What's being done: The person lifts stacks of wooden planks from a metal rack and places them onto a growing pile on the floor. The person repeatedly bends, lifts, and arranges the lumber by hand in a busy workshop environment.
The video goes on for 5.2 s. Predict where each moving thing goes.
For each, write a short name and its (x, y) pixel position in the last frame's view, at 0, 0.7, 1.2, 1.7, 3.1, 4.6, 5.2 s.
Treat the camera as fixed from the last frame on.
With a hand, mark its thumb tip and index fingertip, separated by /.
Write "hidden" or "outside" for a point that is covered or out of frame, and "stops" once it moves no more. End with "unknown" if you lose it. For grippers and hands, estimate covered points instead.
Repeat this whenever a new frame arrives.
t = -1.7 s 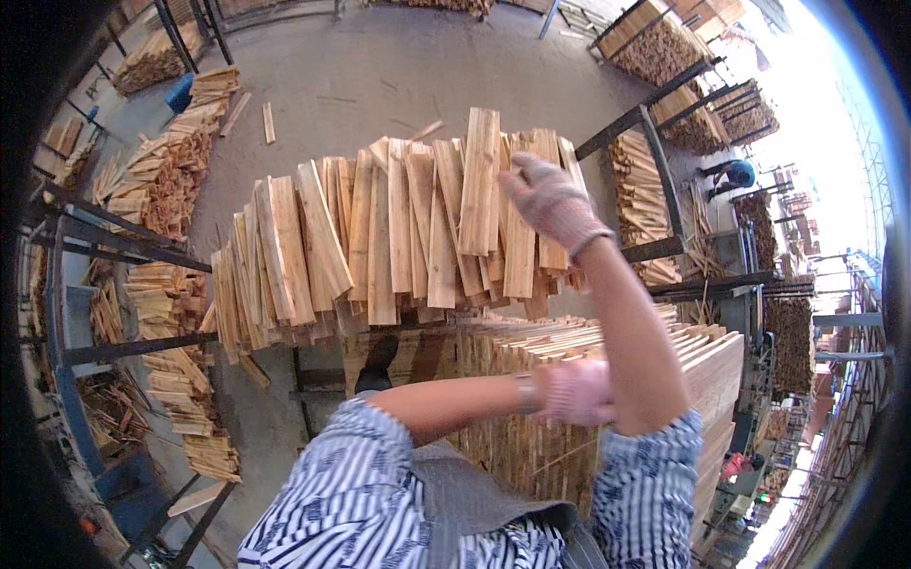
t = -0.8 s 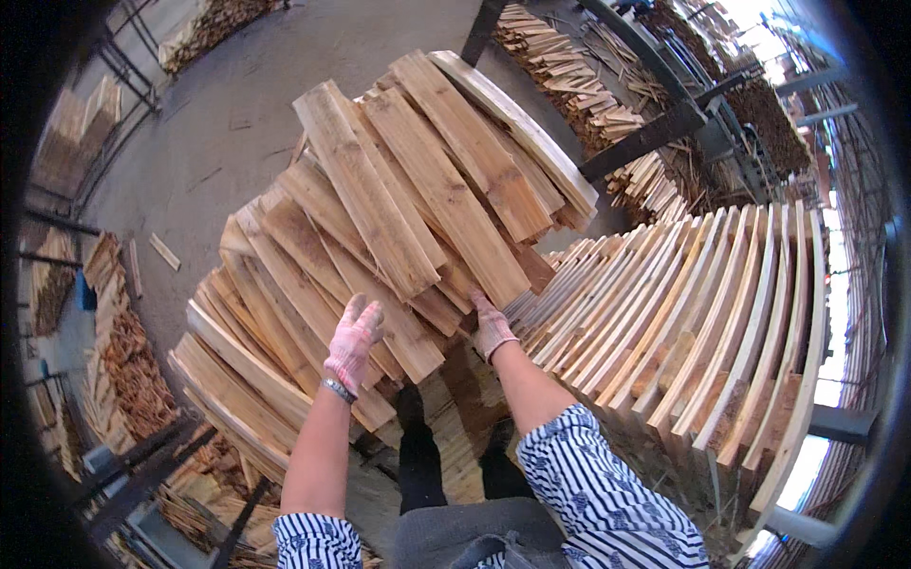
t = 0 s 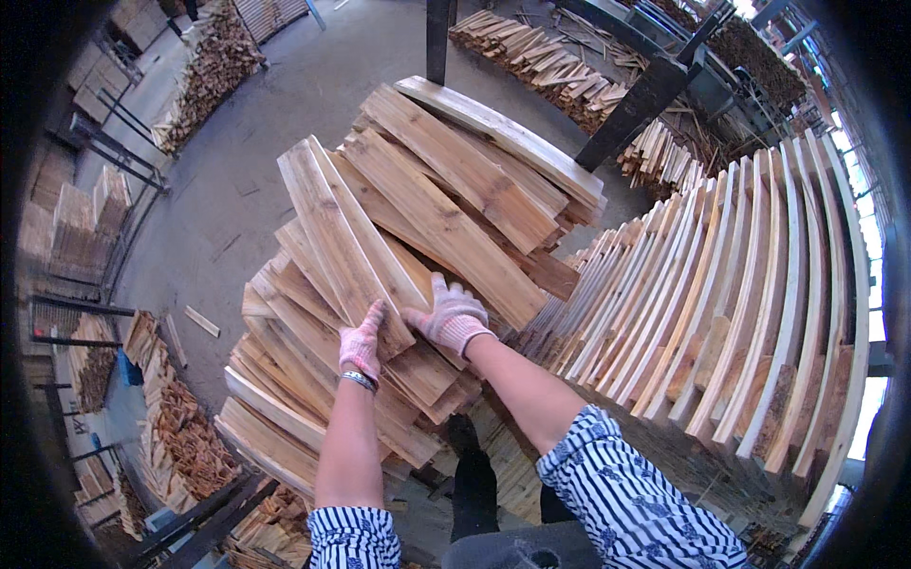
small bundle of wooden planks: (343, 245) (373, 362) (385, 465) (256, 402) (856, 354) (784, 352) (814, 337)
pale wooden plank: hidden hidden hidden hidden (842, 415) (807, 445) (814, 432)
tan wooden plank with a knot: hidden hidden hidden hidden (836, 440) (794, 446) (806, 448)
left hand: (381, 304)/(357, 310) (405, 438)/(409, 426) (382, 518)/(381, 496) unknown
right hand: (409, 313)/(441, 275) (438, 413)/(463, 393) (409, 492)/(420, 430) outside/(499, 426) unknown

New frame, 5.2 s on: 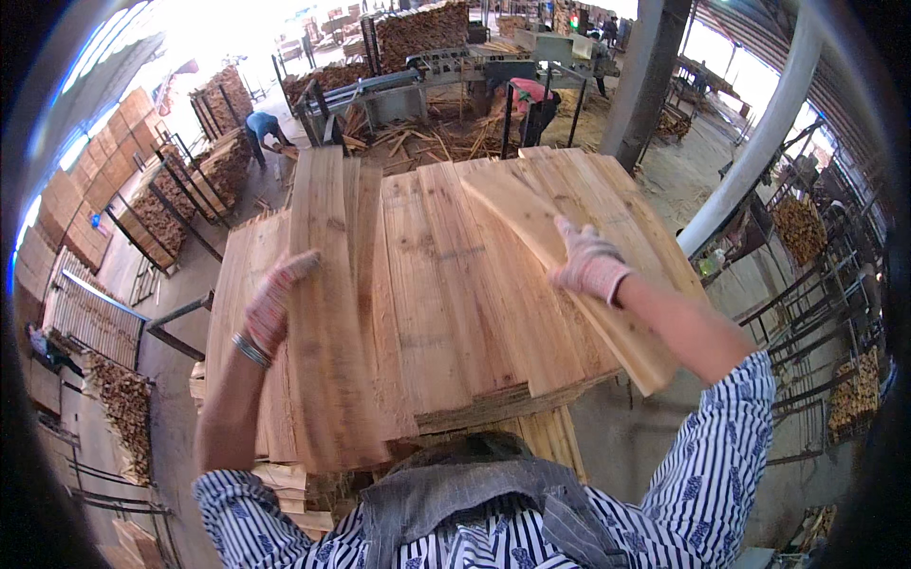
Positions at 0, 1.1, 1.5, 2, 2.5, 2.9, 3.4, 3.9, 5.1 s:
small bundle of wooden planks: (330, 306) (362, 349) (362, 349) (362, 349) (362, 349) (362, 349) (351, 322) (338, 305) (274, 455)
pale wooden plank: (633, 228) (633, 228) (591, 217) (524, 188) (532, 188) (527, 175) (534, 162) stops
tan wooden plank with a knot: (569, 273) (605, 286) (606, 290) (606, 290) (606, 290) (606, 290) (605, 289) (670, 377) (609, 365)
pale wooden plank: (363, 270) (313, 224) (322, 223) (328, 219) (336, 216) (332, 218) (326, 209) stops
light brown wooden plank: hidden (357, 307) (357, 307) (357, 307) (357, 307) (357, 307) (348, 295) (344, 316) (267, 478)
left hand: (314, 257)/(325, 253) (329, 233)/(338, 191) (343, 235)/(347, 207) (336, 235)/(339, 199) (340, 232)/(342, 196) (330, 234)/(334, 201) (355, 262)/(338, 226) (335, 338)/(318, 265) (175, 447)/(198, 422)
right hand: (552, 278)/(566, 218) (625, 323)/(616, 255) (607, 240)/(582, 184) (547, 198)/(517, 166) (547, 191)/(512, 164) (522, 191)/(493, 165) (585, 307)/(596, 253) (728, 354)/(724, 355) (666, 321)/(650, 311)

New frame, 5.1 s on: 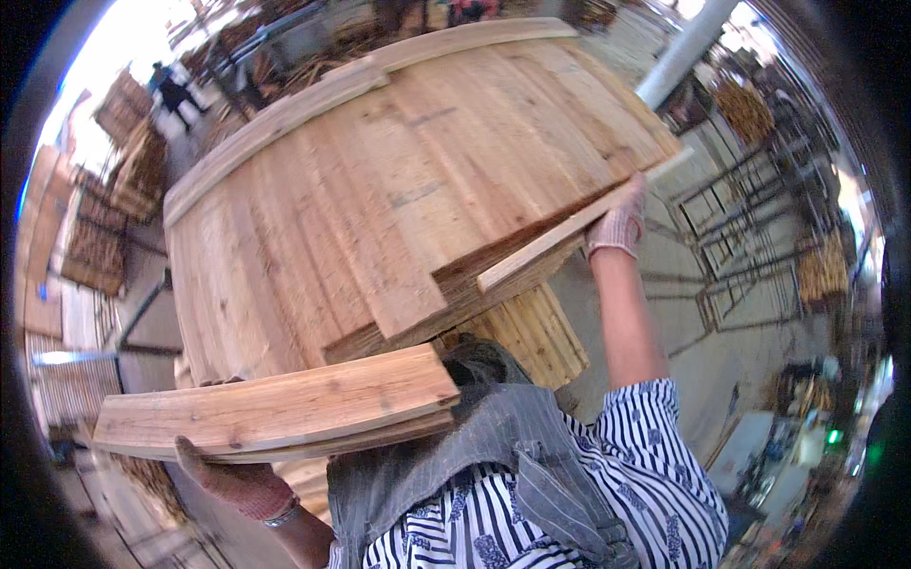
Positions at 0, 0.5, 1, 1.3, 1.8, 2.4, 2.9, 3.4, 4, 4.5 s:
small bundle of wooden planks: (278, 408) (365, 414) (349, 364) (361, 389) (340, 370) (112, 436) (301, 308) (297, 295) (324, 267) (330, 262)
tan wooden plank with a knot: (587, 220) (630, 222) (683, 190) (669, 141) (608, 80) (520, 145) (517, 139) (522, 131) (545, 142) (549, 162)
light brown wooden plank: (280, 434) (362, 424) (347, 369) (359, 395) (339, 377) (114, 443) (309, 318) (305, 304) (330, 280) (334, 271)
left hand: (176, 441)/(191, 403) (304, 415)/(294, 408) (268, 377)/(276, 364) (298, 392)/(274, 386) (288, 372)/(283, 368) (189, 446)/(160, 427) (346, 331)/(327, 251) (369, 304)/(333, 224) (335, 316)/(306, 232) (313, 323)/(290, 235)
right hand: (638, 166)/(617, 163) (677, 183)/(658, 182) (738, 149)/(721, 143) (696, 99)/(676, 91) (601, 76)/(599, 45) (534, 174)/(512, 127) (530, 168)/(514, 120) (536, 161)/(514, 115) (589, 164)/(550, 121) (577, 175)/(525, 147)

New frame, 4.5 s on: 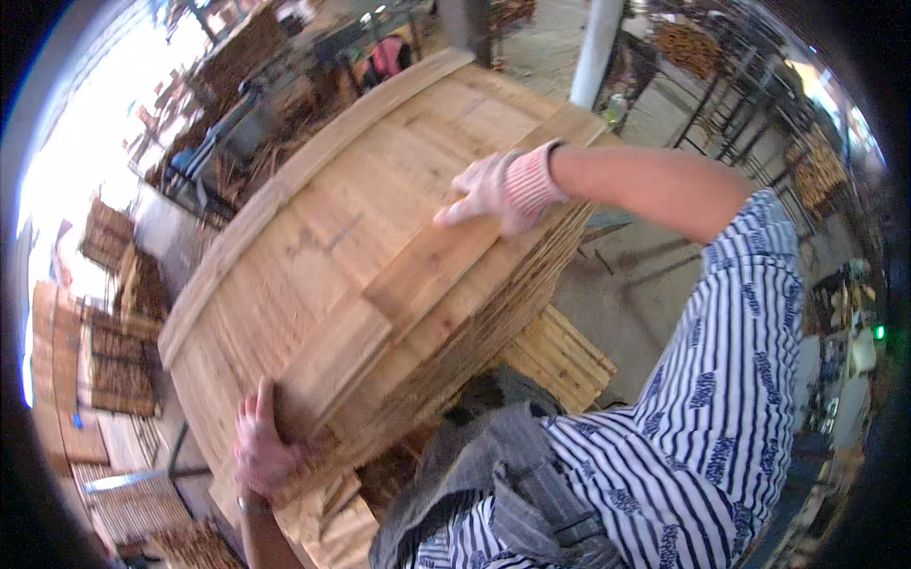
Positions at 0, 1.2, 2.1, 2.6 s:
small bundle of wooden planks: (306, 398) (216, 418) (188, 452) (203, 434)
tan wooden plank with a knot: (477, 220) (485, 221) (465, 245) hidden
light brown wooden plank: (313, 404) (299, 422) stops
left hand: (314, 451)/(264, 385) (228, 384)/(189, 385) (182, 452)/(178, 462) (399, 478)/(395, 456)
right hand: (506, 228)/(443, 219) (486, 274)/(460, 222) (481, 231)/(450, 193) (465, 397)/(463, 396)

